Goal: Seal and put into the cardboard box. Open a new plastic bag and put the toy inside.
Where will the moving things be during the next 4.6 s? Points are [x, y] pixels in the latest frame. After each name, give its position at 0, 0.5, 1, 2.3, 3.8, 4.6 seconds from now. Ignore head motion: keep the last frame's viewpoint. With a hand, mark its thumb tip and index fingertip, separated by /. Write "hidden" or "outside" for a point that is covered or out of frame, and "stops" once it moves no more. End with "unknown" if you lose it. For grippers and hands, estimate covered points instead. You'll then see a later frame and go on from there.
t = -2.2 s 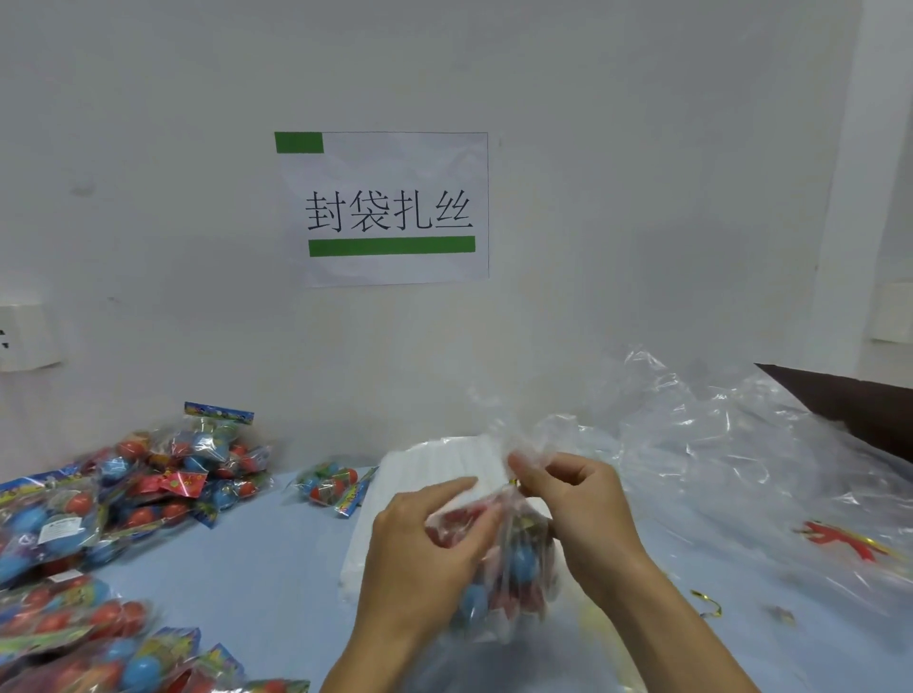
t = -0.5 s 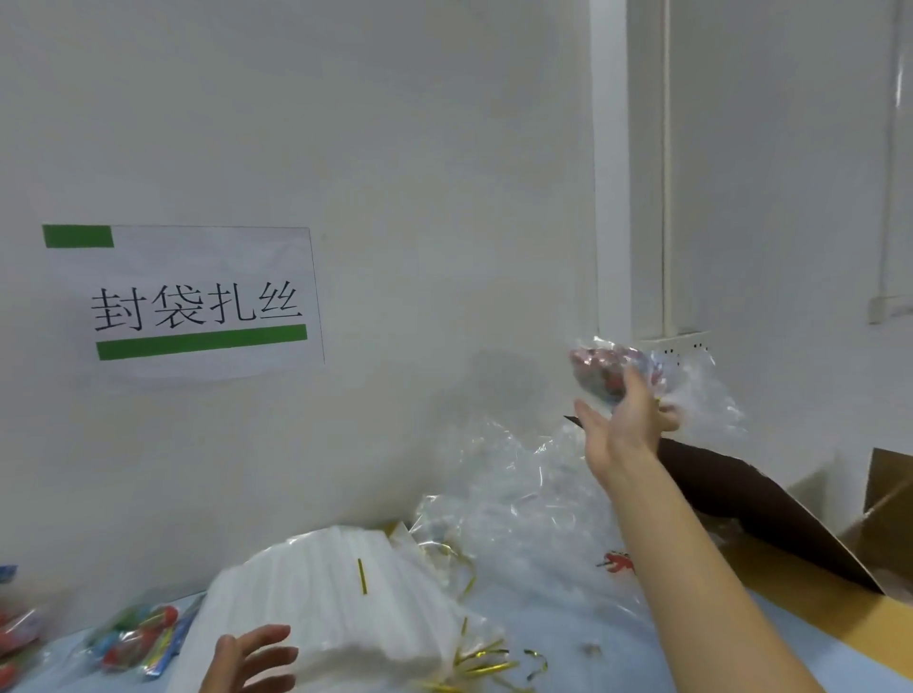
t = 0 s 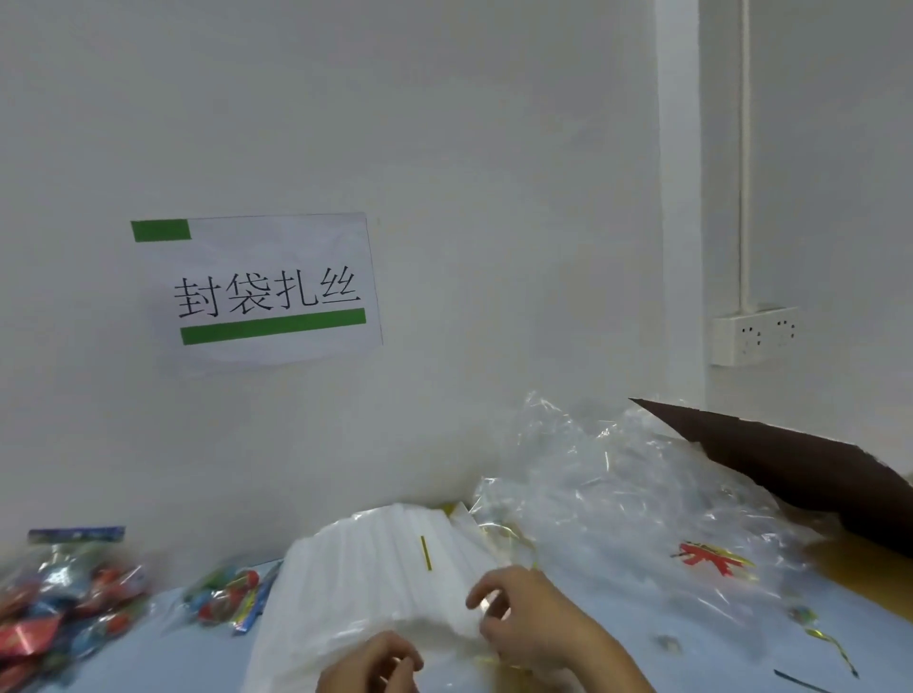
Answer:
clear plastic bag: hidden hidden hidden [368, 572] [409, 611] [372, 624]
bent gold twist ties: [561, 644] [549, 635] [549, 535] [499, 554] stops
left hand: [410, 660]/[415, 691] [417, 670]/[425, 688] [406, 662]/[415, 663] [300, 636]/[359, 532] [393, 607]/[400, 615] [259, 605]/[272, 611]
right hand: [484, 614]/[462, 606] [574, 618]/[564, 605] [583, 504]/[574, 481] [409, 542]/[381, 551] [400, 604]/[408, 580] [463, 570]/[460, 560]

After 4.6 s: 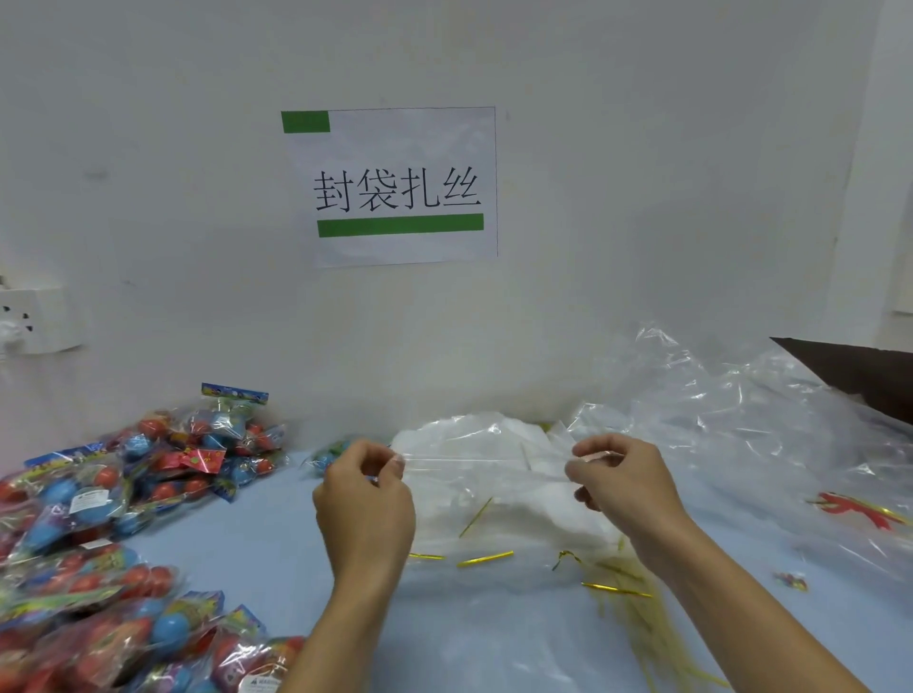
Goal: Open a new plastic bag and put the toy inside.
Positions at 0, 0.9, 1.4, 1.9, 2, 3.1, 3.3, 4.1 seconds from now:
clear plastic bag: [485, 493] [485, 459] [489, 485] [488, 499] [485, 502] [484, 516] [473, 518] [529, 470]
left hand: [388, 455]/[401, 460] [436, 460]/[432, 434] [401, 494]/[420, 454] [400, 502]/[415, 487] [400, 506]/[421, 483] [464, 477]/[433, 456] [410, 494]/[407, 468] [496, 505]/[473, 487]
right hand: [572, 468]/[572, 457] [544, 471]/[533, 448] [581, 488]/[566, 458] [562, 497]/[554, 475] [539, 502]/[538, 467] [520, 479]/[533, 476] [512, 489]/[529, 497] [554, 480]/[606, 429]

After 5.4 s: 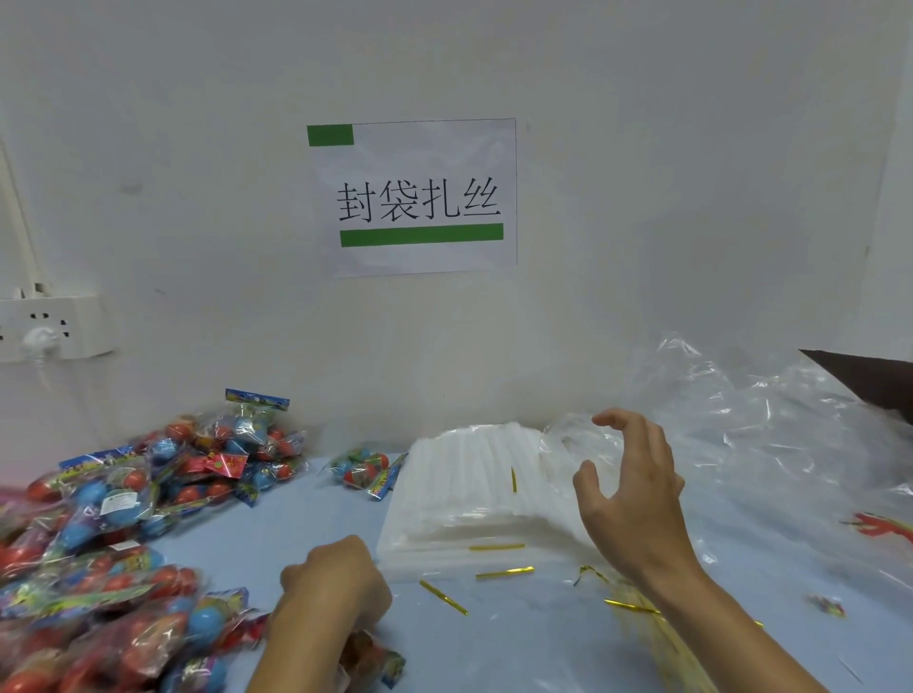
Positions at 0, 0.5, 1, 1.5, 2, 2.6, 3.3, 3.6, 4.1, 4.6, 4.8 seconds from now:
packet of red, orange and blue toy eggs: [364, 660] [421, 535] [494, 493] [499, 490] [496, 496] [506, 487] [546, 453] [509, 458] [522, 484] [527, 467] [515, 463]
packet of purple, blue and red toy eggs: [168, 636] [168, 636] [168, 636] [168, 636] [312, 562] [352, 521] [404, 467] [469, 476] [471, 486] [507, 496] [491, 502]
left hand: [362, 587]/[354, 570] [385, 489]/[404, 468] [431, 463]/[441, 446] [343, 516]/[323, 501] [395, 552]/[424, 515] [347, 503]/[334, 495] [379, 443]/[432, 444] [464, 449]/[499, 453] [487, 463]/[469, 444] [500, 461]/[465, 433] [479, 446]/[507, 466]
right hand: [584, 470]/[587, 425] [514, 509]/[507, 484] [506, 487]/[495, 509] [513, 486]/[503, 505] [511, 490]/[502, 509] [518, 488]/[513, 503] [550, 458]/[546, 446] [515, 482]/[528, 474] [495, 503]/[494, 470] [529, 458]/[521, 455] [506, 474]/[498, 462]

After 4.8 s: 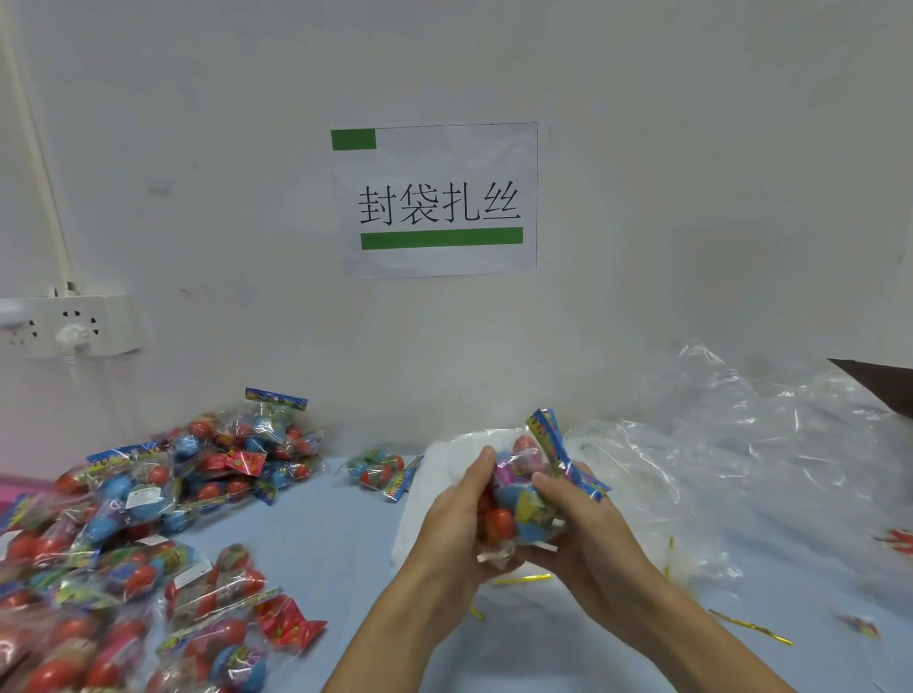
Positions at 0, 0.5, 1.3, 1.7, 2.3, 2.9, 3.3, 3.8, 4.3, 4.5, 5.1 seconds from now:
clear plastic bag: [635, 469] [635, 469] [635, 469] [635, 469] [635, 469] [607, 449] [566, 457] [485, 500] [490, 499] [501, 497] [544, 456]
packet of red, orange and blue toy eggs: [539, 469] [510, 479] [533, 487] [548, 494] [538, 494] [651, 446] [608, 464] [599, 486] [608, 456] [572, 464] [603, 483]
packet of purple, blue and red toy eggs: [516, 507] [488, 507] [506, 508] [522, 527] [517, 537] [615, 474] [580, 503] [576, 522] [587, 492] [596, 510] [572, 517]
left hand: [499, 450]/[526, 472] [480, 446]/[471, 446] [484, 451]/[498, 470] [510, 462]/[522, 462] [485, 446]/[498, 471] [469, 455]/[491, 452] [486, 464]/[481, 453] [441, 505]/[406, 461] [454, 492]/[445, 456] [459, 478]/[459, 485] [524, 496]/[530, 500]
right hand: [526, 480]/[518, 467] [500, 502]/[496, 489] [522, 470]/[514, 493] [536, 456]/[529, 497] [497, 480]/[489, 488] [606, 436]/[641, 448] [568, 467]/[596, 454] [551, 500]/[581, 476] [580, 440]/[592, 454] [572, 456]/[566, 477] [570, 476]/[594, 491]

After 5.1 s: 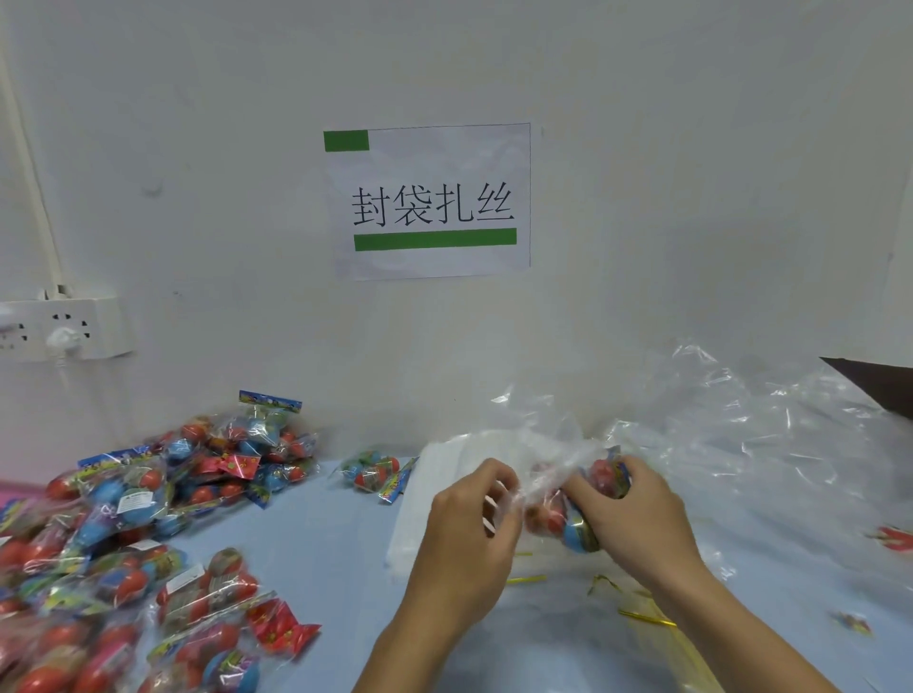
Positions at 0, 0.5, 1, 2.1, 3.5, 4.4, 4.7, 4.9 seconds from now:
clear plastic bag: [535, 457] [542, 465] [543, 464] [538, 493] [540, 488] [554, 477] [574, 478] [575, 484]
packet of red, orange and blue toy eggs: [596, 483] [570, 468] [564, 460] [564, 497] [571, 488] [549, 456] [568, 447] [568, 448]
packet of purple, blue and red toy eggs: [564, 517] [573, 504] [568, 496] [539, 479] [540, 478] [532, 490] [558, 480] [552, 481]
left hand: [517, 496]/[524, 501] [577, 546]/[577, 542] [513, 462]/[482, 435] [536, 483]/[544, 481] [518, 470]/[545, 506] [541, 499]/[532, 487] [562, 515]/[520, 492] [526, 468]/[498, 432]
right hand: [563, 476]/[587, 492] [589, 477]/[580, 490] [585, 449]/[574, 468] [534, 500]/[551, 501] [525, 482]/[544, 495] [549, 450]/[519, 460] [575, 441]/[546, 433] [551, 450]/[544, 455]

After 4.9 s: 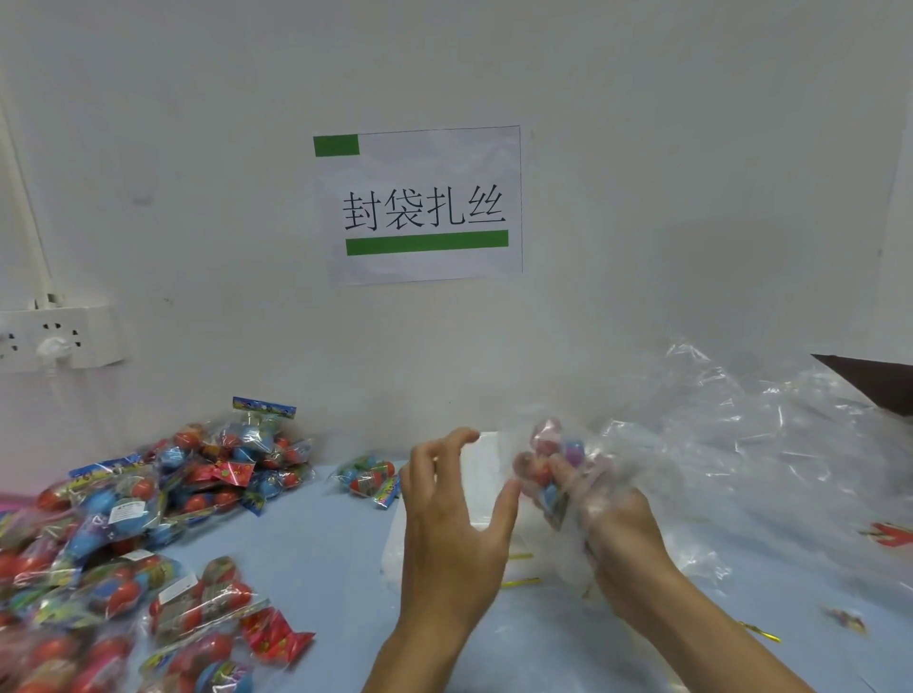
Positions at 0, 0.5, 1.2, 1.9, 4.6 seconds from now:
clear plastic bag: [568, 486] [585, 500] [573, 508] [553, 500] [566, 505]
packet of red, orange and blue toy eggs: [561, 450] [578, 472] [577, 477] [546, 460] [545, 453]
packet of purple, blue and red toy eggs: [545, 483] [550, 475] [546, 476] [529, 493] [535, 483]
left hand: [518, 471]/[489, 435] [571, 501]/[576, 505] [505, 507]/[492, 517] [521, 559]/[552, 566] [542, 549]/[548, 561]
right hand: [544, 453]/[537, 457] [577, 510]/[582, 526] [539, 498]/[561, 469] [527, 470]/[520, 474] [557, 469]/[535, 468]

